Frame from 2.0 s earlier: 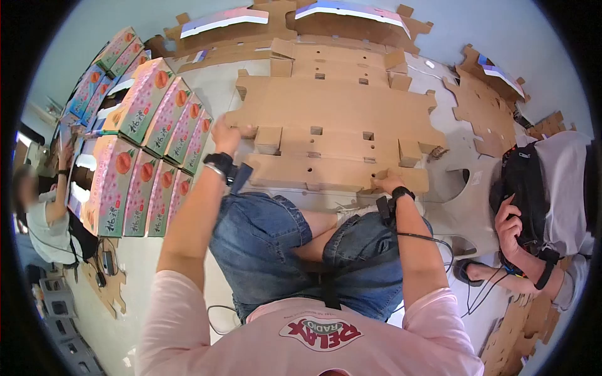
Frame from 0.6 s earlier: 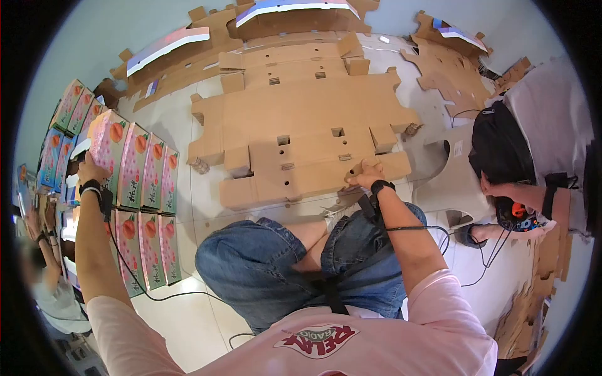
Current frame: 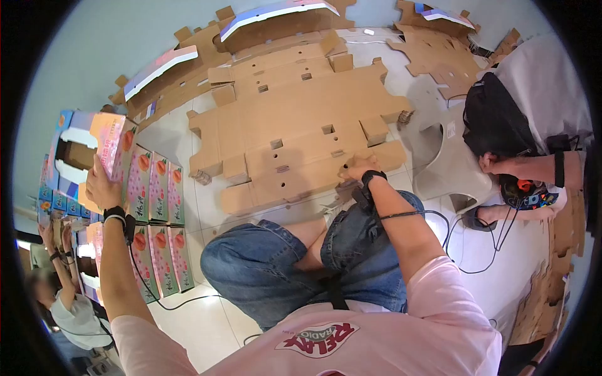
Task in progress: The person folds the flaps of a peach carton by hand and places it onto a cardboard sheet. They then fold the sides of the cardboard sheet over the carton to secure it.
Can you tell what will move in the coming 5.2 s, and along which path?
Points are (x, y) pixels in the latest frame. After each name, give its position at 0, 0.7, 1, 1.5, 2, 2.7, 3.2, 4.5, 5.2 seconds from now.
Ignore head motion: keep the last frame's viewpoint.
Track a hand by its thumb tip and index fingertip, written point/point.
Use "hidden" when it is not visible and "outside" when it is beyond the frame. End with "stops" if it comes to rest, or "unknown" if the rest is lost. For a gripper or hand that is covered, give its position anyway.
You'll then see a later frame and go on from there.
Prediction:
blue and orange peach carton: (89, 160) (266, 131) (269, 134) (268, 135) (269, 135) (269, 133) (265, 138) stops
black electronic device with cables: hidden hidden (430, 179) (430, 179) (430, 179) (456, 163) (482, 142) (485, 139) (469, 137)
left hand: (112, 179)/(95, 154) (282, 194)/(277, 159) (282, 193)/(276, 157) (281, 194)/(274, 158) (282, 194)/(274, 158) (282, 194)/(274, 158) (420, 149)/(431, 123) (486, 162)/(483, 162) (460, 166)/(464, 158)
right hand: (342, 178)/(359, 157) (346, 157)/(355, 151) (341, 159)/(347, 153) (346, 164)/(353, 154) (426, 195)/(430, 182) (455, 183)/(472, 163) (485, 159)/(498, 138) (500, 155)/(495, 125) (481, 129)/(484, 104)

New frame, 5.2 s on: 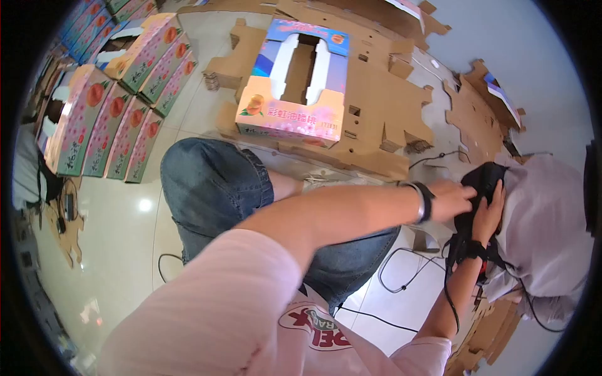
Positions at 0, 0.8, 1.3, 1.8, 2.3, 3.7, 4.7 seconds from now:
black electronic device with cables: (481, 193) (481, 211) (490, 227) (501, 195) hidden hidden hidden
left hand: (457, 212)/(463, 207) (434, 211)/(451, 204) (477, 205)/(477, 205) (472, 194)/(474, 187) (466, 185)/(470, 180) (429, 194)/(431, 192) (299, 170)/(306, 166)
right hand: (487, 196)/(501, 180) (479, 228)/(496, 204) (488, 249)/(500, 228) (493, 211)/(510, 193) (488, 197)/(497, 180) (484, 179)/(500, 165) (486, 251)/(493, 250)

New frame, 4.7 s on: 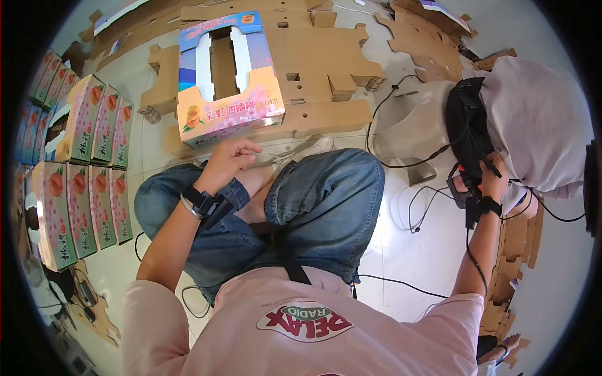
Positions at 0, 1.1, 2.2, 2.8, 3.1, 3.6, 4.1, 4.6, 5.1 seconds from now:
blue and orange peach carton: (228, 75) (224, 72) (244, 84) stops
left hand: (254, 159)/(260, 152) (203, 116)/(177, 99) (297, 106)/(289, 92) (295, 102)/(289, 99) (282, 108)/(284, 85) (206, 110)/(206, 114) stops
right hand: (483, 162)/(489, 159) (280, 103)/(293, 93) (279, 124)/(279, 125) (275, 127)/(282, 125) (275, 120)/(273, 120) (275, 114)/(275, 117) (463, 89)/(464, 82) (474, 101)/(476, 99) (466, 118)/(464, 92)

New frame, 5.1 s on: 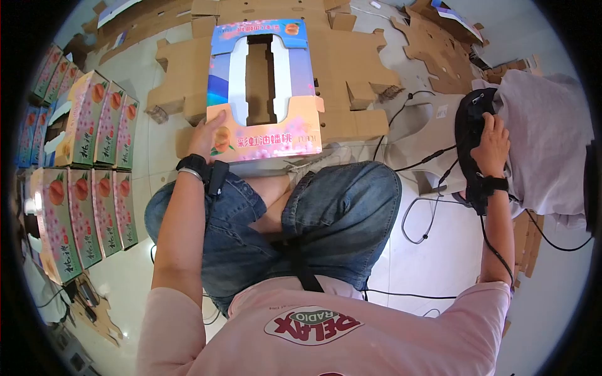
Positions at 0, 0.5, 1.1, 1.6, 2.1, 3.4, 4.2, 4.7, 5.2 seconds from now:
left hand: (222, 113)/(219, 117) (223, 109)/(225, 112) (224, 110)/(223, 113) (226, 112)/(223, 117) (231, 121)/(227, 117) (236, 125)/(236, 125) (236, 123)/(239, 126) (237, 125)/(238, 125) (235, 124)/(235, 122)
right hand: (484, 141)/(486, 116) (500, 146)/(498, 132) (475, 132)/(477, 132) (408, 134)/(412, 113) (303, 142)/(305, 119) (480, 178)/(475, 174) (476, 181)/(475, 175) (480, 173)/(476, 168) (462, 156)/(462, 165)

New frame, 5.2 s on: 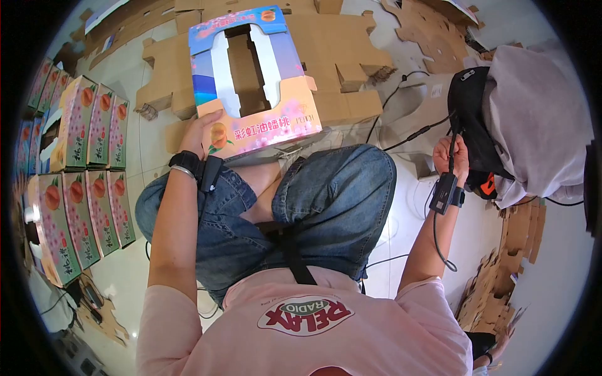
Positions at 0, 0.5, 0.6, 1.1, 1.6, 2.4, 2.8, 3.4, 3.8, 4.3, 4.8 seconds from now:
blue and orange peach carton: (251, 80) (244, 80) (243, 80) (236, 77) (233, 77) (237, 75) (246, 75) (234, 54) (210, 101) (223, 39) (246, 77)
left hand: (219, 113)/(220, 111) (219, 113)/(217, 110) (220, 115)/(210, 110) (226, 128)/(228, 123) (217, 131)/(220, 126) (224, 127)/(225, 121) (228, 120)/(231, 113) (132, 121)/(136, 111) (110, 155)/(122, 144) (194, 98)/(200, 92) (260, 131)/(260, 133)
right hand: (459, 134)/(460, 144) (417, 129)/(410, 128) (400, 110)/(390, 108) (227, 118)/(226, 96) (195, 125)/(204, 109) (220, 128)/(224, 116) (255, 149)/(259, 139) (308, 120)/(298, 115) (333, 122)/(312, 112) (350, 79)/(326, 89) (280, 131)/(281, 114)

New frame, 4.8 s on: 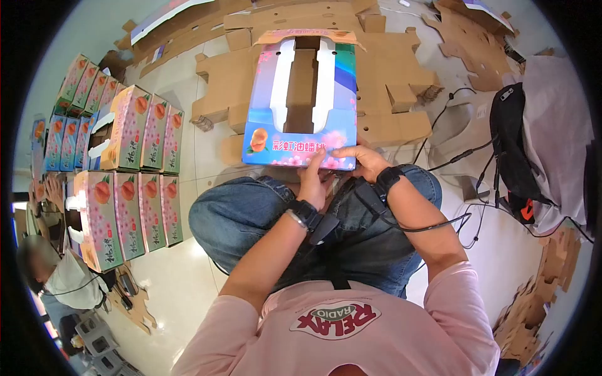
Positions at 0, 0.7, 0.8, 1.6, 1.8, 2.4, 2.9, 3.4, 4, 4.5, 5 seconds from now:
blue and orange peach carton: (302, 99) (300, 93) (298, 93) (301, 99) (302, 101) (299, 96) (295, 101) (282, 98) (279, 98) (285, 99) (289, 95)
left hand: (316, 152)/(315, 152) (354, 122)/(339, 107) (355, 124)/(337, 110) (260, 125)/(253, 120) (266, 132)/(272, 135) (272, 133)/(273, 133) (274, 134)/(281, 136) (276, 147)/(280, 134) (275, 155)/(276, 136) (283, 152)/(291, 147) (270, 134)/(276, 121)
right hand: (335, 153)/(336, 136) (335, 156)/(341, 135) (335, 158)/(339, 134) (345, 144)/(341, 130) (349, 138)/(347, 131) (289, 139)/(296, 110) (292, 139)/(297, 109) (257, 125)/(266, 104) (262, 133)/(272, 123) (260, 134)/(257, 127) (313, 174)/(314, 169)

